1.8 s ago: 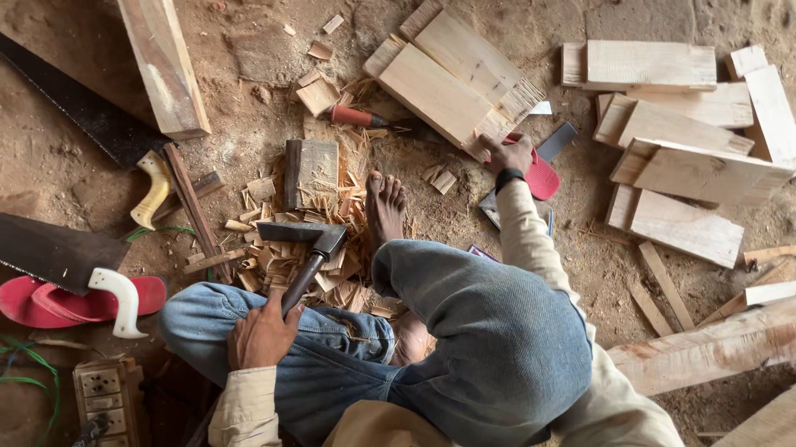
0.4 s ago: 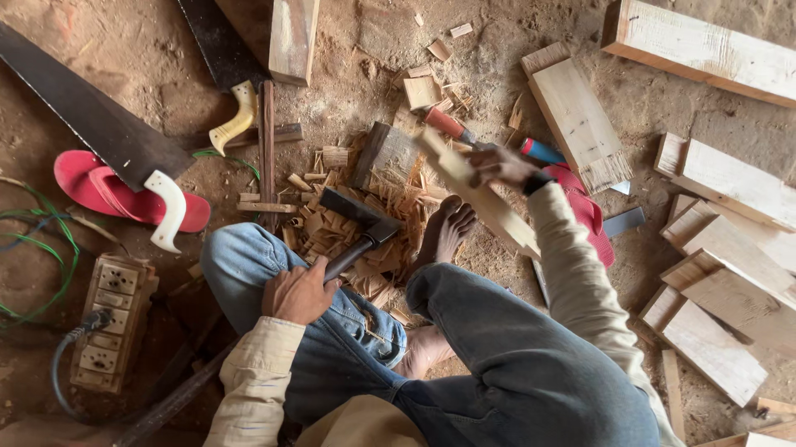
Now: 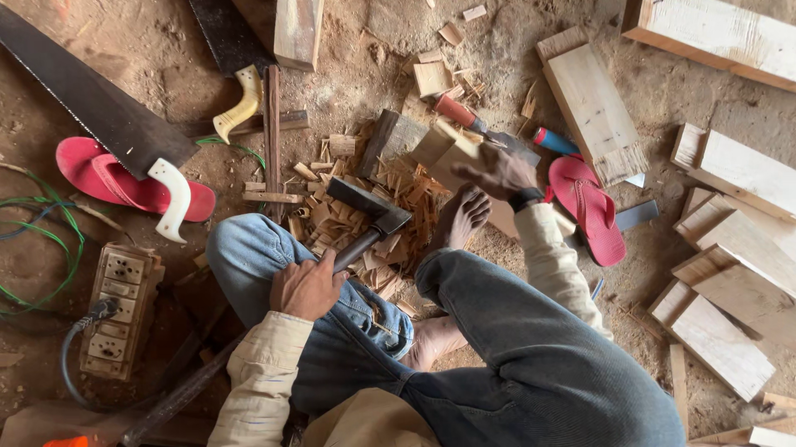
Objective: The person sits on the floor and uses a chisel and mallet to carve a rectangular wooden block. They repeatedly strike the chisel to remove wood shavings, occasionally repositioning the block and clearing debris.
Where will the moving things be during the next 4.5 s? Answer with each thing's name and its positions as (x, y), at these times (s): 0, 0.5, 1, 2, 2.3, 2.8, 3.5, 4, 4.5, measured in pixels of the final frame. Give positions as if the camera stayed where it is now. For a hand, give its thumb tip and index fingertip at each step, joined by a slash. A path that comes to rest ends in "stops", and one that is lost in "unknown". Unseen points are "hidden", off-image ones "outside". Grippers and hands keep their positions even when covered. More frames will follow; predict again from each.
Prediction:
dark-handled metal adze: (350, 255) (349, 258) (382, 145) (408, 128) (412, 154) (412, 129) (401, 172) (415, 140) (419, 87)
pale wooden board with tenon ends: (488, 181) (476, 178) (477, 186) stops
left hand: (345, 275)/(329, 263) (340, 276)/(328, 267) (362, 210)/(377, 208) (395, 170)/(401, 185) (403, 187)/(403, 204) (393, 178)/(400, 193) (400, 183)/(398, 202) (398, 177)/(405, 187) (388, 156)/(397, 169)
right hand: (459, 168)/(482, 158) (442, 189)/(466, 159) (437, 196)/(467, 171) stops

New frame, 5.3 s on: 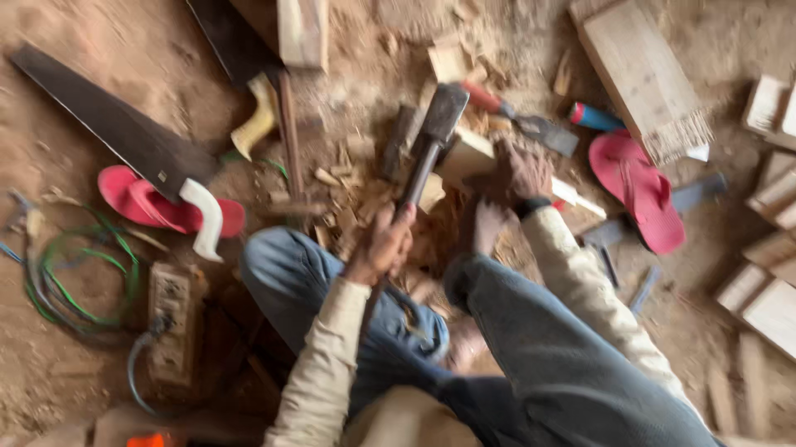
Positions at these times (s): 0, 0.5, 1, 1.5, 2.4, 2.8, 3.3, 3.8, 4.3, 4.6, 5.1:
dark-handled metal adze: (418, 178) (424, 158) (386, 198) (396, 160) (416, 180) (416, 138) (403, 130) (402, 127) (422, 148) (417, 168) (418, 142)
left hand: (416, 194)/(416, 213) (413, 194)/(417, 210) (381, 223)/(383, 238) (389, 204)/(397, 211) (413, 205)/(415, 213) (402, 189)/(405, 201) (392, 181)/(402, 195) (389, 177)/(399, 191) (404, 188)/(401, 207) (406, 196)/(405, 210) (401, 188)/(405, 202)
right hand: (463, 181)/(499, 152) (467, 184)/(502, 156) (475, 165)/(492, 128) (463, 180)/(499, 156) stops

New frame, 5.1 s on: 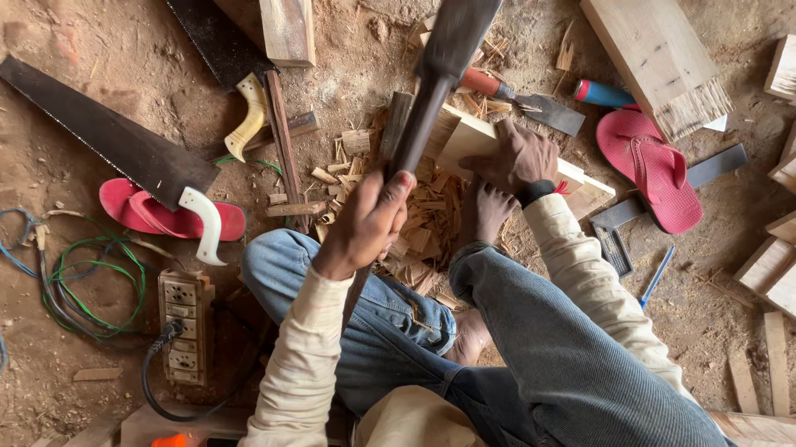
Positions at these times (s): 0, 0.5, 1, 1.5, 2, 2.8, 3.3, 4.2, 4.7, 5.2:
dark-handled metal adze: (415, 133) (390, 194) (399, 190) (384, 195) (386, 190) (394, 192) (420, 147) (400, 103) (416, 138) (423, 154)
pale wooden board with tenon ends: (516, 163) (511, 153) (513, 147) (528, 135) (512, 139) (510, 146) (514, 154) stops
left hand: (400, 182)/(406, 196) (396, 230)/(395, 237) (400, 226)/(391, 230) (389, 223)/(382, 228) (390, 221)/(384, 227) (393, 226)/(398, 227) (419, 185)/(422, 195) (399, 177)/(413, 178) (412, 189)/(416, 196) (426, 189)/(427, 197)
right hand: (464, 166)/(503, 142) (471, 152)/(506, 99) (457, 173)/(476, 91) (486, 118)/(487, 103) (468, 137)/(484, 100) (466, 160)/(497, 128) (458, 164)/(496, 134) stops

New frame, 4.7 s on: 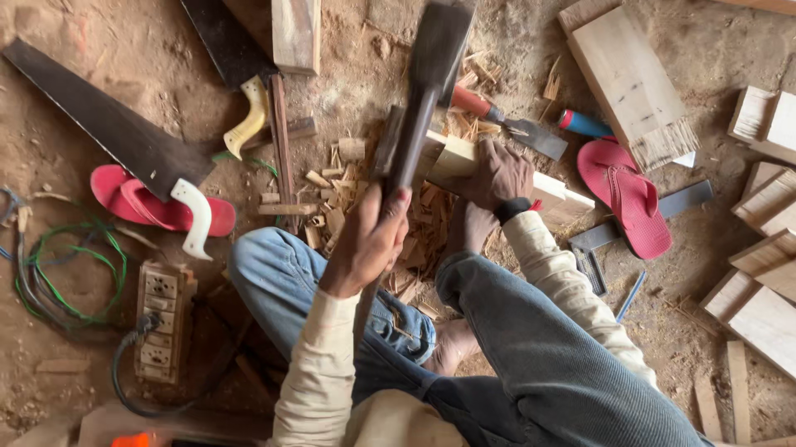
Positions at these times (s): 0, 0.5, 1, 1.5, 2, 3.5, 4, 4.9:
dark-handled metal adze: (409, 149) (415, 165) (417, 169) (412, 172) (420, 128) (396, 160) (400, 197) (353, 189)
left hand: (402, 197)/(405, 205) (415, 199)/(415, 207) (419, 199)/(418, 209) (409, 196)/(413, 206) (406, 192)/(411, 196) (391, 200)/(395, 208) (395, 229)/(397, 239) (357, 219)/(357, 232)
right hand: (445, 184)/(483, 158) (448, 183)/(482, 151) (457, 177)/(482, 146) (446, 186)/(484, 155) (449, 184)/(486, 160) (453, 178)/(487, 153) (452, 181)/(485, 147) (435, 162)/(444, 142)

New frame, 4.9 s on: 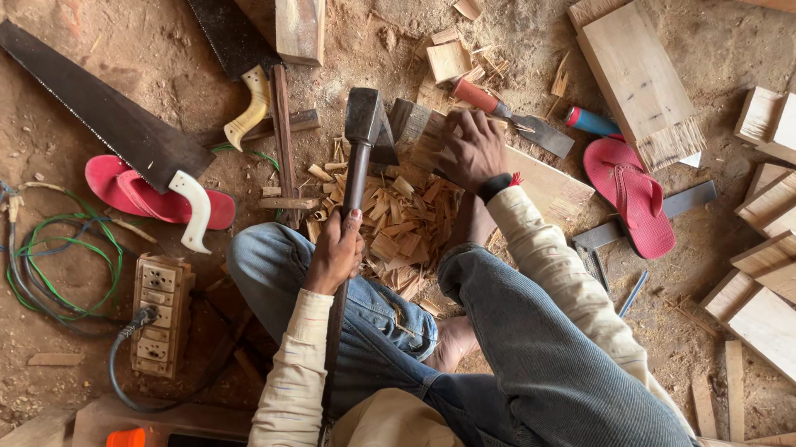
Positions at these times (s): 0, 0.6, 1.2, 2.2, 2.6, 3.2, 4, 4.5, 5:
dark-handled metal adze: (354, 184) (371, 184) (375, 184) (421, 169) (412, 137) (424, 128) (414, 157) (419, 173) (425, 167)
left hand: (358, 214)/(358, 227) (374, 218)/(373, 224) (377, 218)/(376, 225) (417, 198)/(421, 206) (405, 193)/(410, 198) (412, 186)/(413, 194) (414, 193)/(417, 202) (418, 206)/(420, 210) (414, 208)/(412, 210)
right hand: (436, 157)/(447, 137) (453, 127)/(462, 113) (466, 101)/(478, 103) (450, 180)/(486, 160) (457, 178)/(491, 161) (450, 177)/(489, 156) (456, 178)/(491, 150) (466, 169)/(495, 153) (470, 171)/(495, 152)

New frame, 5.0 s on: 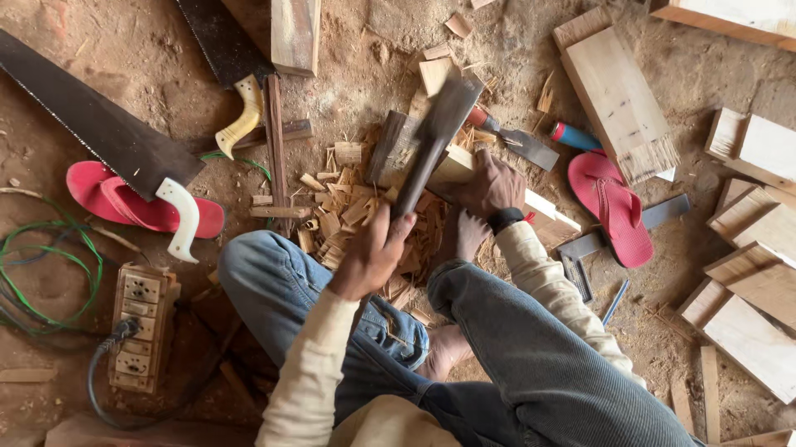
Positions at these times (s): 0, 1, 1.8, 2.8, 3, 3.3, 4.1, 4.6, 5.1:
dark-handled metal adze: (417, 178) (409, 124) (411, 185) (351, 224) (343, 257) (351, 241) (331, 213) (331, 216) (349, 219)
pale wooden board with tenon ends: (493, 191) (492, 190) (493, 190) (487, 179) (477, 178) (487, 186) (611, 172) (743, 328) (743, 328)
left hand: (405, 218)/(403, 220) (394, 192)/(397, 197) (404, 214)/(404, 221) (345, 262)/(331, 257) (335, 289)/(318, 276) (345, 267)/(329, 257) (321, 241)/(302, 228) (325, 241)/(305, 234) (345, 241)/(327, 235)
right hand: (457, 182)/(481, 164) (445, 186)/(478, 166) (439, 187)/(478, 169) (451, 178)/(465, 139) (433, 176)/(454, 130) (407, 180)/(408, 129) (687, 133)/(706, 122) (582, 233)/(584, 231) (639, 124)/(649, 142)

